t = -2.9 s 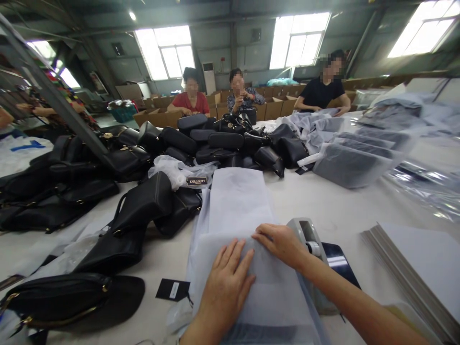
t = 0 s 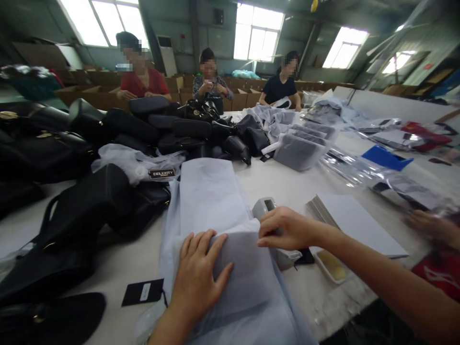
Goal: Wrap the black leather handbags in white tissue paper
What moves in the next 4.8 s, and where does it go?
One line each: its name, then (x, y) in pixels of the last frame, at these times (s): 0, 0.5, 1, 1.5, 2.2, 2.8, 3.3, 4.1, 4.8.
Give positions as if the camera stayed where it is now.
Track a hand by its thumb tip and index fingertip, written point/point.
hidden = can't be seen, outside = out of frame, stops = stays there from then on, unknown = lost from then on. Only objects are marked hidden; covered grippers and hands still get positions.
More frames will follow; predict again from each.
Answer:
left hand: (226, 261)/(227, 236) (226, 266)/(228, 239) (224, 267)/(229, 241) (225, 265)/(227, 240) (225, 265)/(223, 239) (203, 237)/(209, 223) (191, 235)/(196, 233) (187, 243)/(193, 235) (185, 242)/(191, 234)
right hand: (262, 245)/(264, 248) (240, 241)/(246, 231) (241, 236)/(242, 232) (289, 232)/(288, 235) (307, 269)/(299, 268) (296, 267)/(293, 272) (256, 243)/(252, 246) (199, 247)/(209, 241) (217, 234)/(213, 231)

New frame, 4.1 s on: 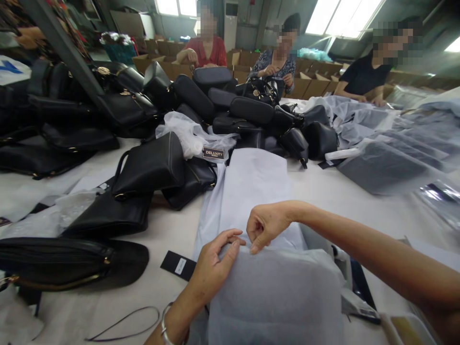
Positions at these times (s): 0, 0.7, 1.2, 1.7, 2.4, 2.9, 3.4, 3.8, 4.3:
tissue-wrapped black handbag: (273, 302) (268, 304) (263, 296) (268, 238) (337, 188) (427, 206) stops
black leather handbag with gold zipper: (72, 264) (72, 264) (72, 264) (72, 264) (72, 264) (72, 264) (72, 264) (117, 271) (120, 274)
left hand: (238, 243)/(242, 233) (236, 240)/(239, 232) (210, 254)/(211, 234) (228, 281)/(211, 232) (279, 232)/(264, 196) (231, 266)/(232, 242) outside outside outside/(5, 325)
right hand: (255, 255)/(262, 250) (275, 247)/(266, 239) outside/(264, 315) (301, 252)/(284, 216) (383, 195)/(375, 177) unknown

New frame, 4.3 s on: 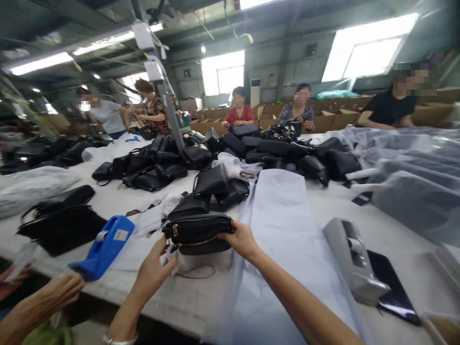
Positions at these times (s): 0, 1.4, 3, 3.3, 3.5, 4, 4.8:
black leather handbag with gold zipper: (200, 233) (281, 248) hidden hidden hidden hidden (283, 247)
white tissue paper sheet: (282, 254) (282, 254) (284, 202) (285, 201) (286, 200) (295, 187) (296, 192)
left hand: (177, 249)/(172, 230) (244, 257)/(255, 235) unknown
right hand: (220, 234)/(220, 227) (322, 265)/(318, 249) (304, 184)/(309, 183) (305, 183)/(308, 182) (306, 181)/(307, 181) (314, 181)/(311, 185) (326, 221)/(320, 222)

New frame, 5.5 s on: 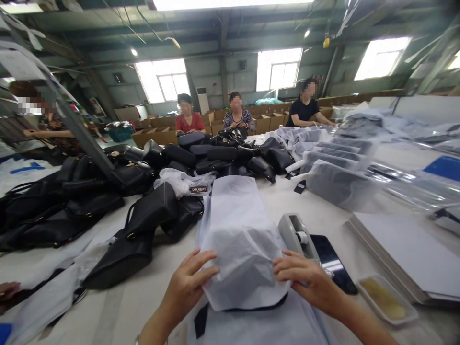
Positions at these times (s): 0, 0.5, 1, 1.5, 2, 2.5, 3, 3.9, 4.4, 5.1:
black leather handbag with gold zipper: (246, 271) (246, 271) (246, 271) (246, 271) (246, 271) (244, 263) (245, 278) (252, 318) stops
white tissue paper sheet: (246, 268) (249, 290) (248, 295) (249, 300) (249, 300) (256, 324) outside (250, 290) (252, 274) (255, 274)
left hand: (205, 273)/(218, 271) (202, 303)/(216, 303) (209, 312)/(214, 310) (213, 303)/(214, 308) (213, 299)/(208, 288) (240, 321)/(254, 308) (246, 328)/(254, 313) (222, 327)/(241, 283) (228, 279)/(232, 270) (228, 282)/(230, 266)
right hand: (286, 281)/(278, 282) (302, 307)/(287, 308) (294, 311)/(285, 302) (289, 303)/(296, 313) (288, 302)/(298, 314) (306, 328)/(299, 307) outside (261, 262)/(268, 268) (291, 271)/(281, 256) (286, 287)/(291, 290)

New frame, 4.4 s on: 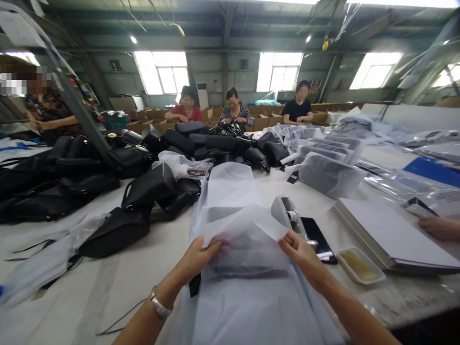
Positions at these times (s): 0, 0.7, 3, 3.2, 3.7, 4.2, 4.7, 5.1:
white tissue paper sheet: (246, 238) (249, 238) (257, 268) (249, 256) (244, 250) (243, 239) (243, 238) (242, 233)
left hand: (224, 240)/(227, 236) (224, 242)/(225, 233) (203, 275)/(217, 265) (210, 264)/(216, 261) (210, 254)/(214, 252) (210, 246)/(213, 247) (208, 242)/(210, 250) (208, 240)/(208, 250)
right hand: (281, 233)/(272, 226) (275, 247)/(279, 252) (281, 255)/(275, 251) (275, 251)/(275, 256) (272, 242)/(272, 245) (269, 239)/(272, 245) (269, 233)/(270, 233) (267, 210)/(264, 209)

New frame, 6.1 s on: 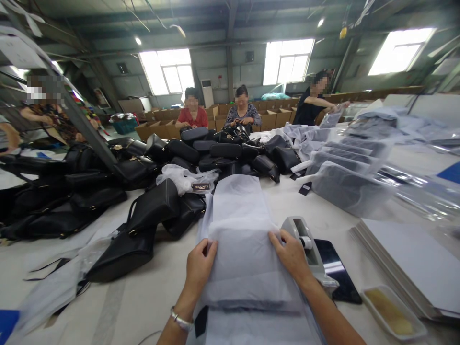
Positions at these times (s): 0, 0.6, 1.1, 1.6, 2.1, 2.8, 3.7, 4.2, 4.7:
black leather handbag with gold zipper: (247, 269) (247, 269) (247, 269) (246, 268) (245, 265) (245, 266) (242, 261) stops
left hand: (217, 242)/(214, 251) (219, 235)/(223, 231) (221, 242)/(222, 228) (218, 239)/(219, 237) (219, 233)/(219, 237) (220, 230)/(220, 234) (251, 256)/(254, 239) stops
right hand: (271, 232)/(276, 244) (272, 232)/(282, 218) (275, 237)/(272, 226) (277, 234)/(274, 236) (274, 229)/(272, 233) (272, 228)/(271, 231) (315, 246)/(313, 241) (333, 268)/(328, 268) (339, 299)/(331, 296)

